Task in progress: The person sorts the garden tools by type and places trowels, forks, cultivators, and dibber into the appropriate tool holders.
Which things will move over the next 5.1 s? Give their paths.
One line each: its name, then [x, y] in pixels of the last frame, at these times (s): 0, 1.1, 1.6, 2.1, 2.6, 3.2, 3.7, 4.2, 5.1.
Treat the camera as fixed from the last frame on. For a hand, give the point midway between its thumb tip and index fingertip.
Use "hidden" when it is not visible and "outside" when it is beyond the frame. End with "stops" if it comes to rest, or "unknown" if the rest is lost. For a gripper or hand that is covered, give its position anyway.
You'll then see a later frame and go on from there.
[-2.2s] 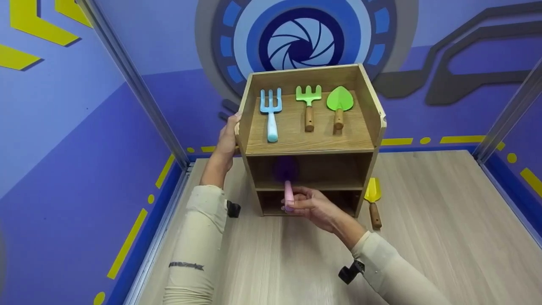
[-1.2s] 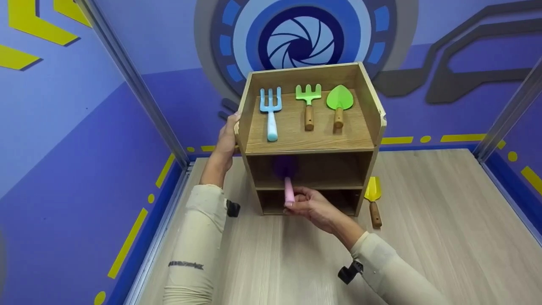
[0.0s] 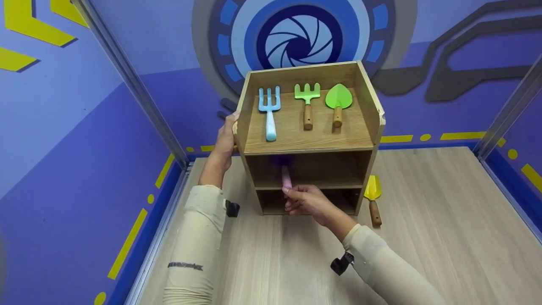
right hand: [287, 197] [284, 191] [284, 191] [290, 196] [322, 207] [354, 215] [379, 211] [383, 212] [373, 211]

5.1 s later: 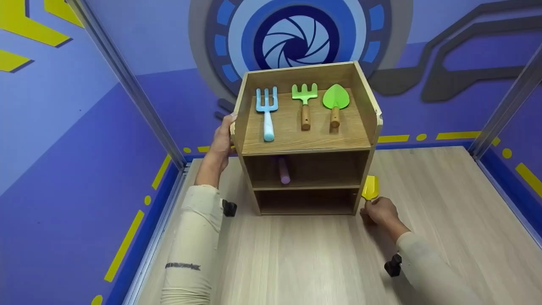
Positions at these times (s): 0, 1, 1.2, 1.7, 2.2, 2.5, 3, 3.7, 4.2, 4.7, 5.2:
yellow trowel with wooden handle: [370, 197] [369, 199] [369, 200] [370, 200] [375, 199] [375, 198] [380, 189] [387, 179] [383, 178] [373, 180] [359, 186]
right hand: [370, 211] [369, 213] [369, 214] [370, 215] [376, 213] [376, 212] [379, 205] [384, 196] [381, 196] [373, 198] [362, 203]

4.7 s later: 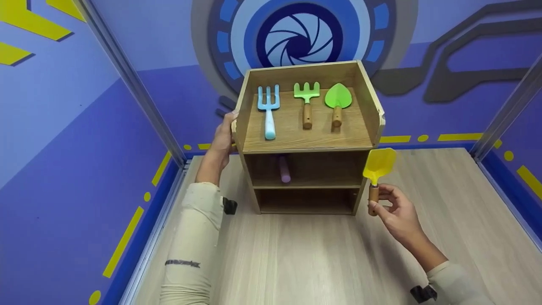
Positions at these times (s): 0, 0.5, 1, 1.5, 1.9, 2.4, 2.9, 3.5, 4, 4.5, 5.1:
yellow trowel with wooden handle: [374, 180] [361, 186] [346, 191] [335, 191] [333, 191] [331, 185] [329, 181] [329, 179] [328, 178] stops
right hand: [373, 198] [362, 203] [351, 209] [341, 210] [338, 208] [336, 201] [335, 196] stops

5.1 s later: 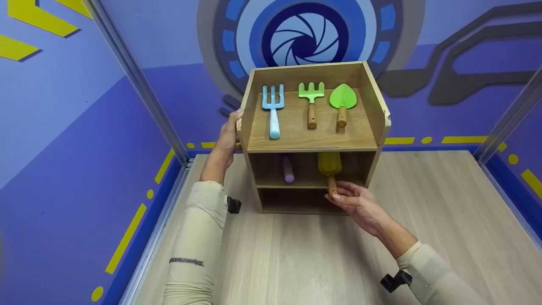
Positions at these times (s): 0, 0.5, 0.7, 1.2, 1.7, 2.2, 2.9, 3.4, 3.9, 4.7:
yellow trowel with wooden handle: [331, 175] [331, 173] [330, 173] [330, 171] [330, 169] [329, 167] [328, 164] stops

